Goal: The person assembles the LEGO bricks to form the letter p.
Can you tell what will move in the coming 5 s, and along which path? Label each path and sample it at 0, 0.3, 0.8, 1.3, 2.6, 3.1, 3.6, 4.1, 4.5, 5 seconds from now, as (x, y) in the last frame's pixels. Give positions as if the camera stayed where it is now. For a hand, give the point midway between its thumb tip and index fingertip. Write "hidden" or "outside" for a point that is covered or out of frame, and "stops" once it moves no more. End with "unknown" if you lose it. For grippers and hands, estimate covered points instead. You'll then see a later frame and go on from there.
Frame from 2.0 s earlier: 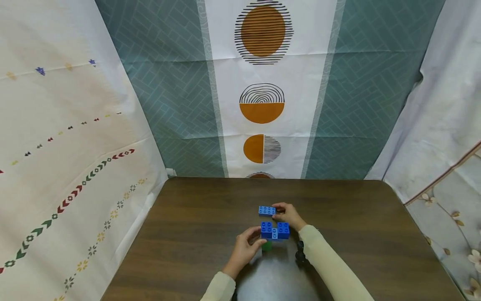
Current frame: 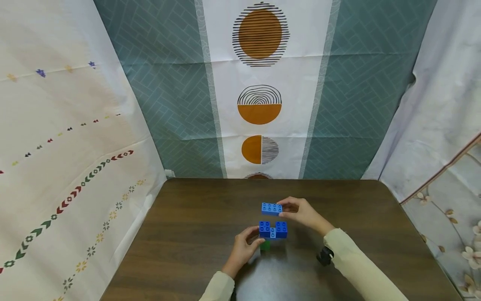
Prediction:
light blue 2x4 LEGO brick: (272, 208) (271, 211) (271, 219) (270, 223) stops
right hand: (276, 210) (275, 213) (276, 221) (275, 224) (271, 225) (271, 225) (270, 226) (265, 225) (266, 224) (282, 227)

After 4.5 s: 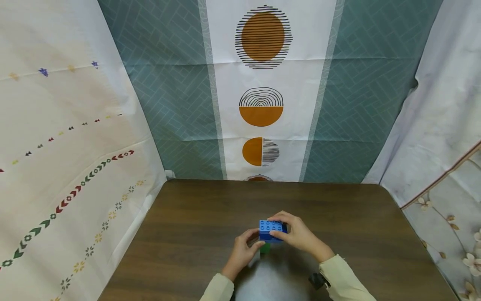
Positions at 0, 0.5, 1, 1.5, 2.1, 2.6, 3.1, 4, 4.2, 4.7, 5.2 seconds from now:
light blue 2x4 LEGO brick: (271, 226) (271, 226) (271, 222) (269, 216) (266, 212) (266, 212) (266, 212) (265, 213) (265, 215) stops
left hand: (261, 237) (261, 237) (260, 233) (257, 229) (256, 227) (256, 226) (256, 225) (256, 227) stops
right hand: (266, 227) (282, 230) (284, 228) (282, 223) (280, 219) (279, 220) (278, 221) (277, 224) stops

